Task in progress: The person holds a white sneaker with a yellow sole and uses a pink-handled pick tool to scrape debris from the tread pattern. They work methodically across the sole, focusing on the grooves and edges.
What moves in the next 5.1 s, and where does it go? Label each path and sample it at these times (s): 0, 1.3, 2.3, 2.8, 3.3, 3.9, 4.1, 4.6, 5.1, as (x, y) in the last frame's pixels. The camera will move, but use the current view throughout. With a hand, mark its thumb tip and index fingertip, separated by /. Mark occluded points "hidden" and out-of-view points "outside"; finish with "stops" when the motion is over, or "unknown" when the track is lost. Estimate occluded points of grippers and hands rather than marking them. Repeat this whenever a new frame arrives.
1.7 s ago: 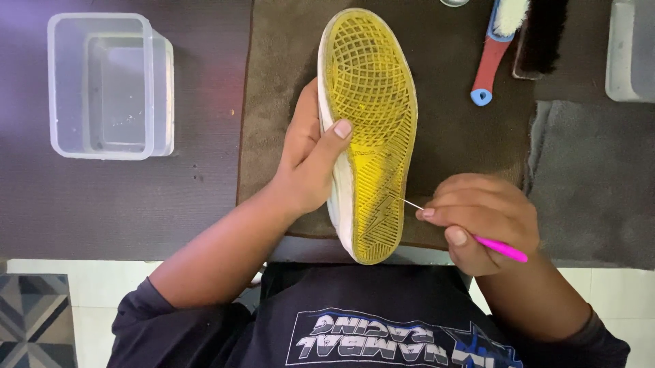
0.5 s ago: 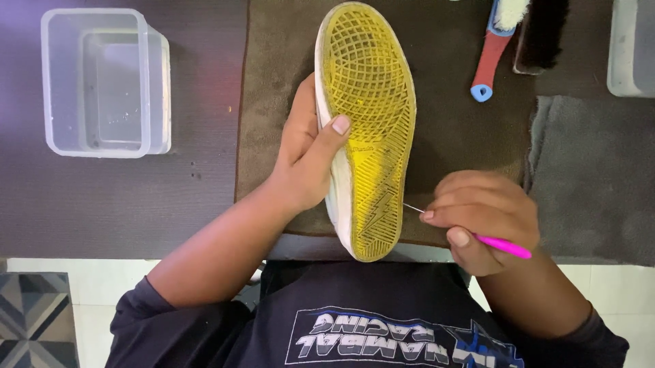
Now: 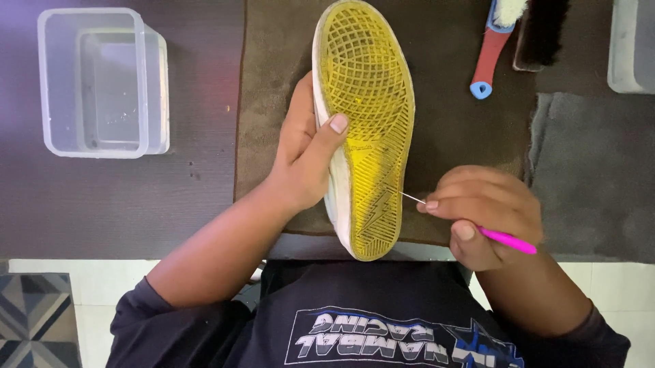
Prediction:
pink-handled pick tool: (468, 223) (454, 231) (455, 214) (450, 222) (457, 228) (461, 220) (464, 222) (460, 222) (467, 223)
right hand: (461, 223)/(432, 208) (440, 234)/(414, 225) (451, 213)/(419, 215) (436, 222)/(409, 220) (443, 227)/(417, 226) (447, 214)/(419, 215) (449, 217)/(428, 222) (446, 218)/(422, 216) (457, 221)/(430, 218)

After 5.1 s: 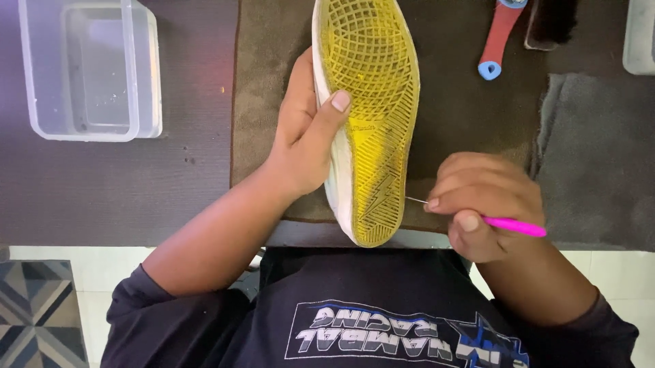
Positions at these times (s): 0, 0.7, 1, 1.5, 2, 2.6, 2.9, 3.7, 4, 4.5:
pink-handled pick tool: (476, 216) (481, 217) (473, 223) (481, 224) (468, 234) (478, 227) (465, 233) (469, 230) (462, 236) (466, 230)
right hand: (466, 214)/(436, 209) (474, 214)/(441, 210) (460, 225)/(431, 212) (478, 237)/(437, 210) (451, 241)/(427, 223) (478, 235)/(432, 214) (447, 238)/(419, 220) (453, 233)/(429, 221) (441, 239)/(425, 226) (448, 233)/(427, 222)

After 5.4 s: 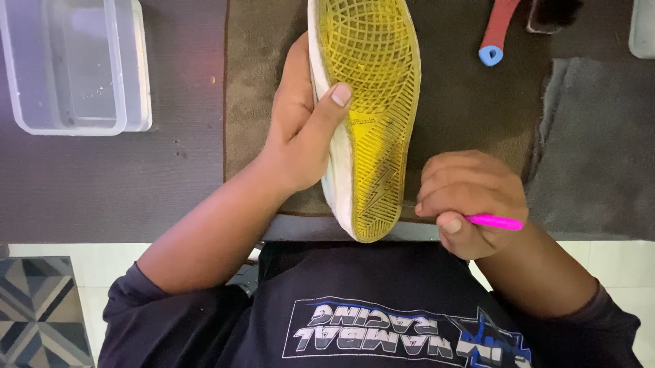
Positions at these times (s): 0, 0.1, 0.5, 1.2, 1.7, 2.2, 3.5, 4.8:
pink-handled pick tool: (463, 217) (464, 217) (465, 220) (464, 222) (474, 225) (473, 226) (478, 223) (472, 223)
right hand: (446, 220)/(421, 211) (449, 221)/(420, 210) (447, 226)/(426, 217) (446, 230)/(419, 210) (454, 231)/(433, 220) (457, 235)/(433, 220) (473, 238)/(438, 215) (459, 235)/(437, 229)

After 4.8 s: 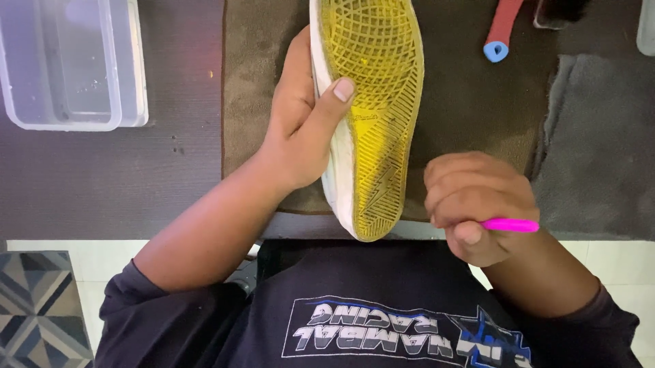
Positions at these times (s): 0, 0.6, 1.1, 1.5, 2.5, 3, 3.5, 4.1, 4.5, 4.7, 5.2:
pink-handled pick tool: (476, 223) (462, 228) (463, 230) (462, 231) (461, 232) (452, 234) (454, 240) (443, 242) (441, 241) (460, 238) (454, 240)
right hand: (463, 235)/(439, 228) (441, 237)/(433, 229) (444, 244)/(424, 229) (440, 243)/(434, 232) (447, 248)/(428, 230) (439, 248)/(412, 223) (441, 253)/(410, 232) (425, 255)/(401, 232) (429, 255)/(403, 232) (451, 252)/(421, 234) (446, 256)/(420, 234)

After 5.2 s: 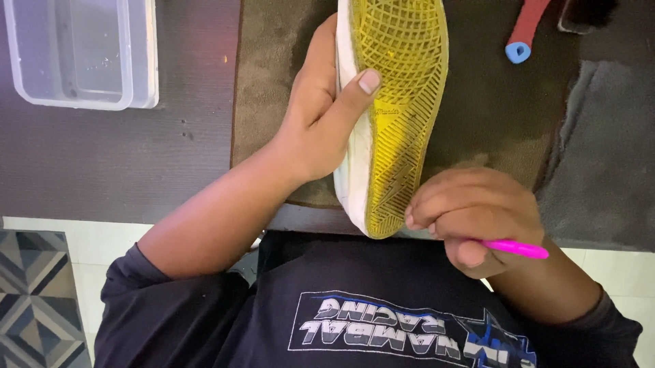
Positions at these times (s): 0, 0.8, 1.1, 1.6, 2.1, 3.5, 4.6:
white sneaker with yellow sole: (389, 95) (389, 96) (390, 96) (391, 97) (390, 97) (410, 46) (408, 48)
pink-handled pick tool: (475, 241) (479, 231) (462, 238) (464, 236) (456, 241) (471, 213) (486, 202)
left hand: (370, 76)/(368, 16) (370, 77)/(368, 16) (370, 77)/(368, 18) (372, 77)/(368, 16) (371, 78)/(369, 20) outside outside
right hand: (469, 256)/(437, 233) (476, 246)/(440, 230) (448, 252)/(423, 231) (448, 250)/(424, 229) (434, 258)/(415, 230) (448, 224)/(437, 197) (474, 204)/(452, 185)

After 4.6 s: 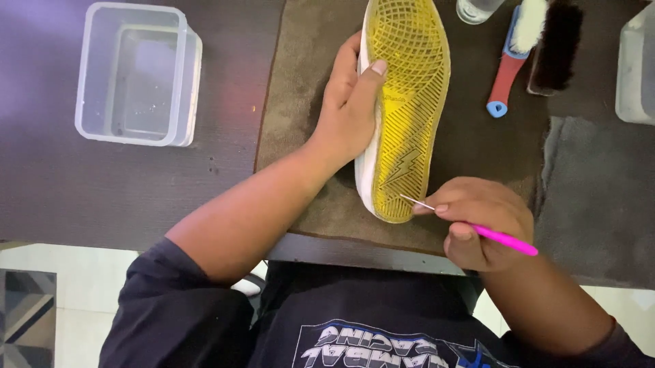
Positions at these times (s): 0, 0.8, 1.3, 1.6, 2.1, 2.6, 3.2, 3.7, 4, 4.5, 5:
pink-handled pick tool: (469, 225) (460, 220) (453, 233) (459, 228) (443, 233) (446, 229) (448, 229) (483, 227) (490, 226) (487, 229) (500, 215)
right hand: (458, 225)/(439, 211) (450, 221)/(433, 202) (436, 234)/(422, 218) (447, 231)/(430, 213) (422, 233)/(413, 217) (429, 232)/(416, 214) (434, 232)/(418, 212) (475, 228)/(451, 216) (473, 220)/(451, 214) (470, 226)/(447, 222) (488, 207)/(464, 205)

